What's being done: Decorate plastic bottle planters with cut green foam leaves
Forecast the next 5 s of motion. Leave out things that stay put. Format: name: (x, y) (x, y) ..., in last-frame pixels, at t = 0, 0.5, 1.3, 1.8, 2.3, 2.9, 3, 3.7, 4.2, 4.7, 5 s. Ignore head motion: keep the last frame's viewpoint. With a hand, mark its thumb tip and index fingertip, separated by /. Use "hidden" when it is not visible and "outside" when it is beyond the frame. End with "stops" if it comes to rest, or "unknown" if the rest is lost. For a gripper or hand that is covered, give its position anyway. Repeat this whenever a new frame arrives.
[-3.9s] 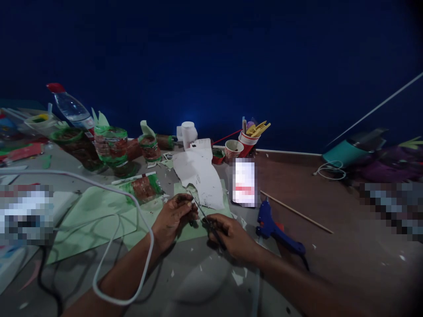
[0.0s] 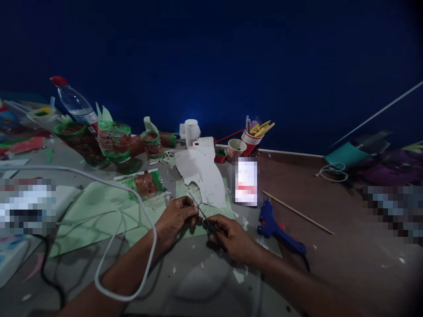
black-handled scissors: (207, 221) (212, 211) (218, 209) (227, 200) stops
small paper cutout: (198, 208) (195, 200) (185, 190) (191, 198) hidden hidden hidden hidden hidden hidden hidden
left hand: (203, 208)/(195, 212) (199, 203)/(192, 203) (190, 194)/(182, 189) (190, 199)/(195, 197) (192, 203)/(197, 200) (192, 203)/(196, 204) (192, 204)/(196, 205) (207, 221)/(211, 222) (199, 208)/(205, 205) (204, 207)/(209, 202) (205, 208)/(211, 203)
right hand: (211, 237)/(206, 229) (217, 223)/(209, 218) (218, 220)/(213, 212) (225, 211)/(221, 201) (226, 208)/(222, 199) stops

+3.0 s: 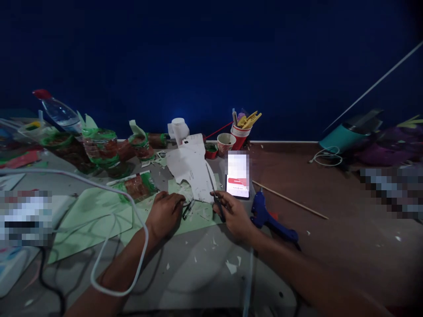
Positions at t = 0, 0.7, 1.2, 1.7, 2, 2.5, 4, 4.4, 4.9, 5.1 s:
black-handled scissors: (215, 193) (218, 191) (218, 191) (217, 193) (216, 194) (215, 193) (205, 205) (211, 196) (204, 200) (208, 195)
small paper strip: hidden hidden hidden hidden hidden hidden (184, 198) (189, 207) (202, 215) (203, 217)
left hand: (182, 202)/(187, 203) (197, 217)/(202, 218) (188, 205)/(195, 202) (195, 204)/(200, 199) (195, 205)/(201, 199) (195, 205)/(198, 205) (184, 195)/(182, 189) (190, 200)/(184, 195) (198, 216)/(199, 206) (198, 213)/(198, 208)
right hand: (213, 204)/(210, 195) (216, 200)/(213, 192) (215, 200)/(213, 192) (214, 201)/(211, 193) (213, 202)/(211, 194) (213, 203)/(210, 194) (208, 220)/(201, 207) (210, 212)/(205, 197) (207, 217)/(202, 201) (211, 211)/(207, 197)

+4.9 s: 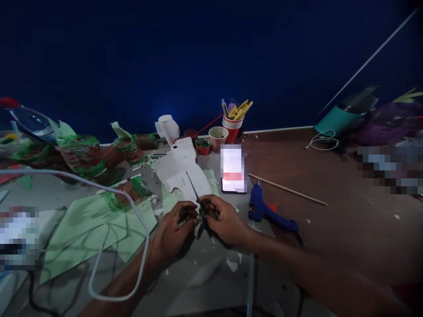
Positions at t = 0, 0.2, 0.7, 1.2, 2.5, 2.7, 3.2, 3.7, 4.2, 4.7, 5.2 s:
black-handled scissors: (199, 201) (202, 194) (209, 191) (193, 215) (193, 218) (193, 218) (193, 219) (192, 219) (192, 219) (195, 215) (208, 198)
small paper strip: (198, 216) (199, 218) (200, 217) (180, 198) (182, 205) (183, 206) (182, 206) (179, 204) (178, 204) (182, 209) (198, 226)
left hand: (194, 218)/(194, 207) (193, 215)/(194, 209) (199, 216)/(195, 222) (181, 201)/(179, 205) (187, 205)/(182, 215) (187, 205)/(182, 214) (187, 205)/(181, 215) (186, 206)/(181, 215) (184, 206)/(181, 215) (183, 205)/(179, 215) (201, 233)/(190, 239)
right hand: (203, 218)/(197, 202) (207, 212)/(202, 196) (207, 204)/(206, 191) (201, 234)/(192, 217) (200, 236)/(191, 217) (200, 236)/(191, 217) (198, 236)/(189, 219) (199, 235)/(189, 219) (201, 232)/(190, 219) (200, 230)/(193, 216) (201, 216)/(204, 195)

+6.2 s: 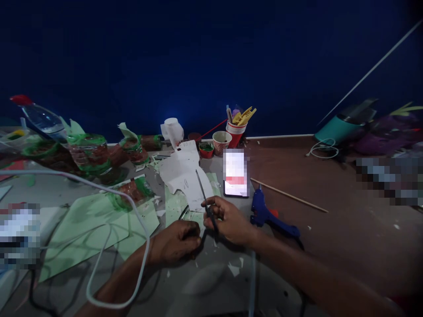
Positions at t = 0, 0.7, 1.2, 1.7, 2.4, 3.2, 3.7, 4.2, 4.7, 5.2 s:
black-handled scissors: (206, 203) (214, 199) (206, 207) (198, 214) (197, 216) (197, 218) (195, 220) (203, 211) (199, 214) (197, 216)
small paper strip: (201, 232) (200, 217) (187, 208) (191, 210) (189, 209) (184, 206) (182, 206) (181, 201) (180, 200) (187, 210)
left hand: (201, 241)/(194, 248) (201, 215)/(194, 220) (187, 205)/(181, 208) (191, 207)/(186, 212) (190, 207)/(185, 214) (184, 202)/(180, 210) (182, 200)/(178, 209) (182, 205)/(179, 198) (184, 203)/(179, 202) (190, 208)/(183, 211)
right hand: (204, 223)/(203, 206) (204, 210)/(209, 197) unknown

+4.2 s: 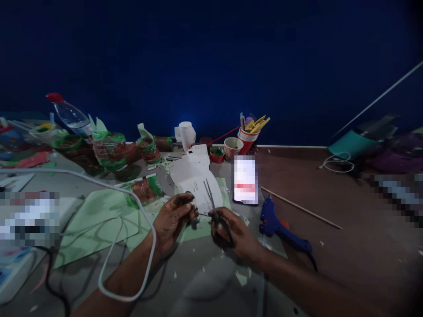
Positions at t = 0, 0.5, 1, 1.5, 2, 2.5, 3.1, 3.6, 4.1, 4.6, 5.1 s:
black-handled scissors: (215, 214) (210, 216) (207, 219) (203, 220) (203, 220) (204, 220) (204, 223) (204, 223) (213, 212) (222, 202) (220, 199)
small paper strip: (193, 202) (192, 201) (199, 211) (199, 213) (199, 213) (199, 212) (199, 214) (199, 214) (192, 205) (182, 194) hidden
left hand: (195, 206)/(191, 198) (197, 204)/(191, 203) (203, 209)/(195, 212) (203, 211)/(198, 215) (204, 212)/(197, 216) (202, 212)/(195, 216) (202, 214)/(197, 221) (203, 214)/(197, 219) (198, 208)/(190, 209) (185, 196)/(180, 193) (198, 215)/(201, 212)
right hand: (218, 225)/(211, 218) (206, 238)/(208, 226) (209, 240)/(205, 226) (208, 242)/(203, 226) (208, 241)/(203, 227) (211, 240)/(204, 227) (209, 244)/(205, 231) (209, 241)/(203, 229) (214, 227)/(209, 217) (224, 217)/(223, 197) (225, 215)/(224, 201)

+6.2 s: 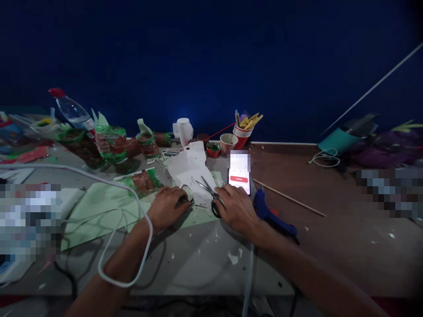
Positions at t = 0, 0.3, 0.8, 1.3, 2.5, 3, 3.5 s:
black-handled scissors: (215, 195) (214, 195) (214, 189) (225, 194) stops
black and clear pen: hidden hidden hidden (247, 200) (237, 209) (233, 210) (219, 220)
left hand: (189, 202)/(187, 201) (189, 208)/(184, 206) (192, 212)/(195, 208) (198, 219)/(201, 209) (194, 216)/(199, 216) (193, 212)/(200, 216) (194, 210)/(198, 214)
right hand: (216, 200)/(215, 194) (216, 199)/(214, 193) (210, 210)/(209, 191) (227, 201)/(224, 195) (224, 203)/(217, 193) (221, 200)/(213, 192) (214, 210)/(205, 204)

